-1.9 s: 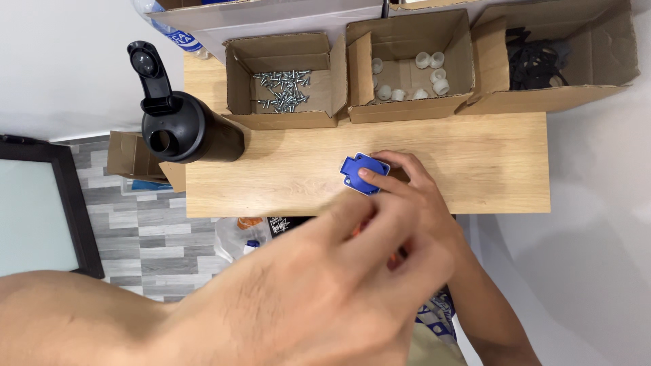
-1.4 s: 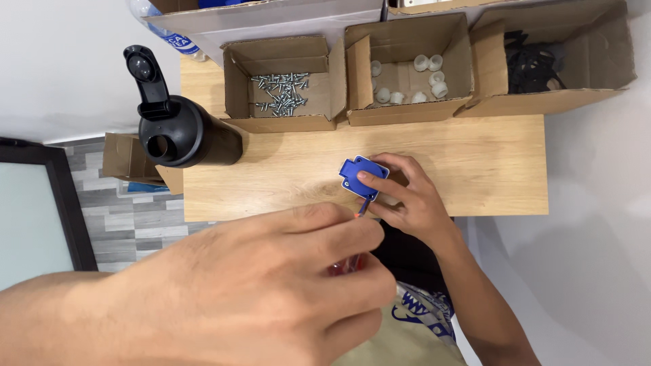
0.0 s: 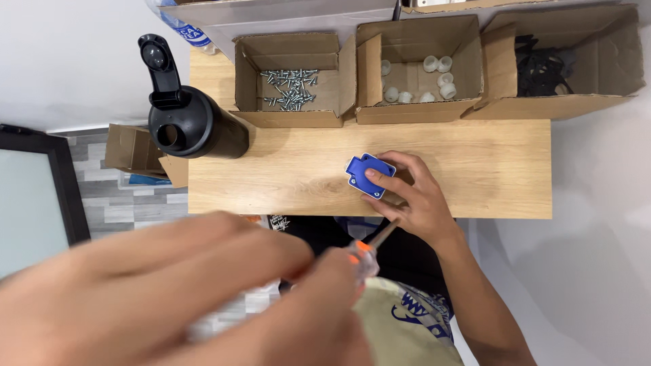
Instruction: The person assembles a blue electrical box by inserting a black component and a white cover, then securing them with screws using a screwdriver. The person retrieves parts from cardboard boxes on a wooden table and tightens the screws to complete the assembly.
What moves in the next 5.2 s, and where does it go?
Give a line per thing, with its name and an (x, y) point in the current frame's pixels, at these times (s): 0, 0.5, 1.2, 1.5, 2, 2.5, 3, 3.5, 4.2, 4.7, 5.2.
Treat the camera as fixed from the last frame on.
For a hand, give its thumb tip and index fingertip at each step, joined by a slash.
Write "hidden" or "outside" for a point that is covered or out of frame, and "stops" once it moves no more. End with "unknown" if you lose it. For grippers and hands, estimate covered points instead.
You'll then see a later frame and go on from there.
orange-handled screwdriver: hidden (161, 199) (266, 95) (271, 96) (257, 103) (231, 165) (280, 199) (289, 213) (301, 204) (306, 204) (304, 214)
small silver screw: hidden hidden hidden (307, 72) (315, 67) (351, 115) (395, 178) (405, 209) (411, 198) (416, 199) (411, 219)
right hand: (366, 196)/(368, 175) (366, 198)/(367, 175) (367, 198)/(371, 173) (369, 195)/(369, 173) (366, 195)/(367, 172) (381, 185)/(398, 145) (377, 186)/(391, 167) (391, 203)/(394, 198) (400, 198)/(410, 195) (408, 198)/(411, 200) (407, 217)/(407, 222)

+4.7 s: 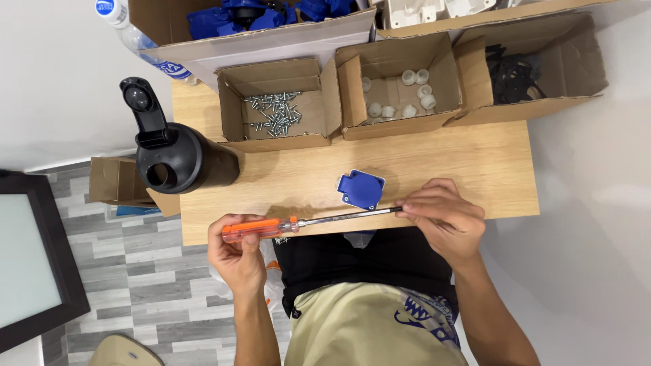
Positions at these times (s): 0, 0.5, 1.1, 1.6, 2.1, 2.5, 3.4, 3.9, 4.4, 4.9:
blue and white electrical box: (362, 189) (362, 189) (362, 191) (352, 196) (350, 198) (348, 198) (352, 196) stops
orange-handled screwdriver: (297, 224) (296, 234) (234, 241) (220, 259) (269, 281) (318, 258) (344, 250) (341, 243) (365, 235) (374, 261)
small silver screw: (371, 207) (371, 207) (372, 209) (335, 204) (333, 204) (332, 205) (335, 202) stops
small silver screw: (404, 208) (401, 229) (351, 215) (344, 224) (369, 226) (378, 216) (379, 204) (376, 201) (378, 203) (391, 218)
left hand: (252, 230)/(237, 221) (250, 238)/(240, 222) (164, 264)/(161, 242) (143, 286)/(137, 264) (239, 338)/(173, 301) (321, 307)/(285, 257) (362, 298)/(330, 257) (359, 287)/(333, 242) (399, 293)/(390, 226) (367, 239)/(406, 225)
right hand: (396, 208)/(399, 211) (398, 227)/(398, 233) (376, 222)/(354, 184) (352, 221)/(354, 178) (352, 220)/(358, 179) (355, 218)/(357, 179) (354, 213)/(352, 187) (352, 207)/(342, 193) (352, 215)/(342, 194) (351, 219)/(343, 195)

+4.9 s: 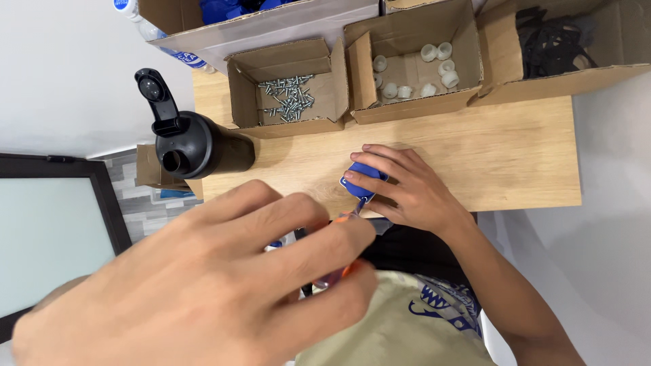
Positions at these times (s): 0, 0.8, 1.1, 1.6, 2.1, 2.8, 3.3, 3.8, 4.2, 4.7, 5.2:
orange-handled screwdriver: (344, 244) (324, 259) (305, 200) (314, 212) (324, 224) (307, 218) (312, 224) (318, 231) (324, 269) (330, 235) (328, 228)
left hand: (339, 222)/(379, 207) (326, 243)/(350, 234) (318, 213)/(299, 202) (339, 245)/(351, 257) (313, 223)/(318, 233) (297, 204)/(303, 220) (311, 246)/(355, 266) (293, 207)/(308, 237) (324, 255)/(348, 265) (302, 217)/(318, 241) (348, 258)/(352, 200)
right hand: (358, 202)/(348, 178) (362, 197)/(350, 178) (361, 199)/(352, 176) (363, 200)/(353, 171) (364, 198)/(353, 179) (360, 197)/(349, 178) (366, 213)/(352, 165) (366, 194)/(351, 178) (361, 204)/(354, 166) (361, 202)/(352, 176) (362, 203)/(352, 164)

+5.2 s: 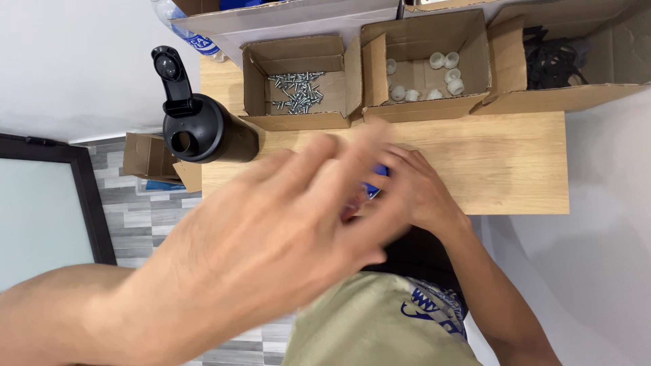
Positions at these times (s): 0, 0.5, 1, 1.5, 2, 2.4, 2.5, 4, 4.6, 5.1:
orange-handled screwdriver: (352, 208) (349, 219) (349, 206) (351, 222) (315, 191) (340, 207) hidden (215, 139) (265, 91) (248, 104)
left hand: (367, 241)/(380, 180) (341, 212)/(345, 234) (371, 229)/(381, 170) (354, 232)/(345, 257) (303, 208)/(317, 188) (325, 230)/(324, 246) (335, 243)/(336, 252) (214, 170)/(167, 176) (271, 108)/(247, 93) (251, 124)/(214, 116)
right hand: (366, 199)/(359, 161) (368, 198)/(359, 170) (372, 198)/(359, 167) (366, 198)/(354, 172) (361, 198)/(358, 172) (368, 196)/(356, 171) (368, 193)/(356, 171) (354, 199)/(364, 141) (356, 197)/(362, 144) (357, 198)/(368, 141)

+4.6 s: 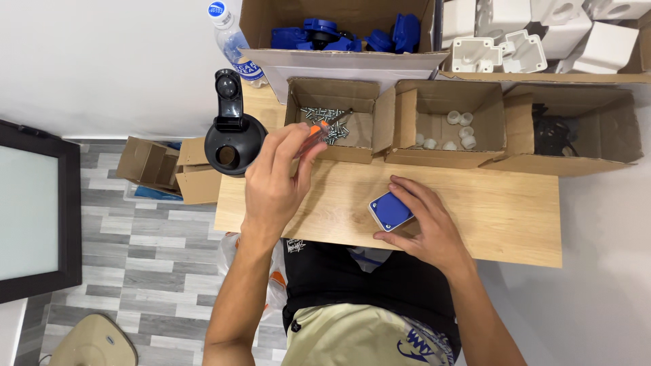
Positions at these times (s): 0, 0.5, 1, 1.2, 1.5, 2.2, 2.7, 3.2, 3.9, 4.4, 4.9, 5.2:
orange-handled screwdriver: (321, 128) (308, 137) (284, 190) (300, 201) (317, 212) (325, 214) (325, 215) (325, 216) (338, 222) (324, 223) (356, 227) (394, 225)
small silver screw: (351, 111) (364, 108) (399, 150) (412, 172) (430, 192) (435, 196) (435, 198) (436, 203) (444, 215) (449, 210) (432, 214) (443, 211)
left hand: (322, 143)/(307, 127) (306, 154)/(278, 143) (253, 207)/(223, 205) (266, 215)/(242, 210) (283, 221)/(260, 216) (291, 220)/(270, 212) (289, 222)/(267, 215) (291, 223)/(269, 214) (310, 229)/(288, 219) (289, 233)/(261, 221) (348, 252)/(318, 220) (411, 237)/(410, 198)
right hand: (375, 233)/(390, 185) (377, 234)/(395, 183) (424, 196)/(431, 173) (415, 197)/(430, 175) (422, 193)/(430, 185) (418, 201)/(434, 191) (427, 199)/(442, 195) (432, 201)/(440, 206) (445, 209)/(445, 216) (434, 226)/(468, 195) (382, 237)/(400, 180) (383, 235)/(396, 182)

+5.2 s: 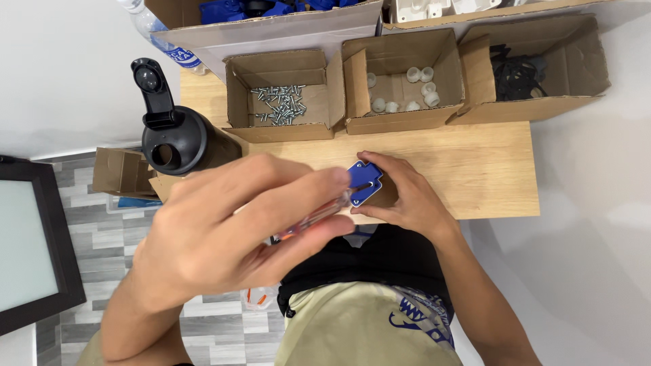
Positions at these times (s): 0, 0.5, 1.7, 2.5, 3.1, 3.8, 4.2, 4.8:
blue and white electrical box: (363, 183) hidden (382, 184) (370, 180) (362, 177) (364, 184) (369, 186) (376, 187)
orange-handled screwdriver: (323, 208) hidden (402, 217) (405, 147) (405, 161) (388, 165) (388, 177) (387, 177)
left hand: (346, 219)/(335, 176) (389, 205)/(416, 164) (392, 191)/(455, 196) (369, 164)/(419, 166) (391, 161)/(434, 168) (389, 175)/(426, 170) (356, 180)/(427, 160) (344, 194)/(430, 205)
right hand: (355, 212)/(361, 155) (356, 203)/(363, 155) (366, 174)/(371, 147) (372, 180)/(377, 152) stops

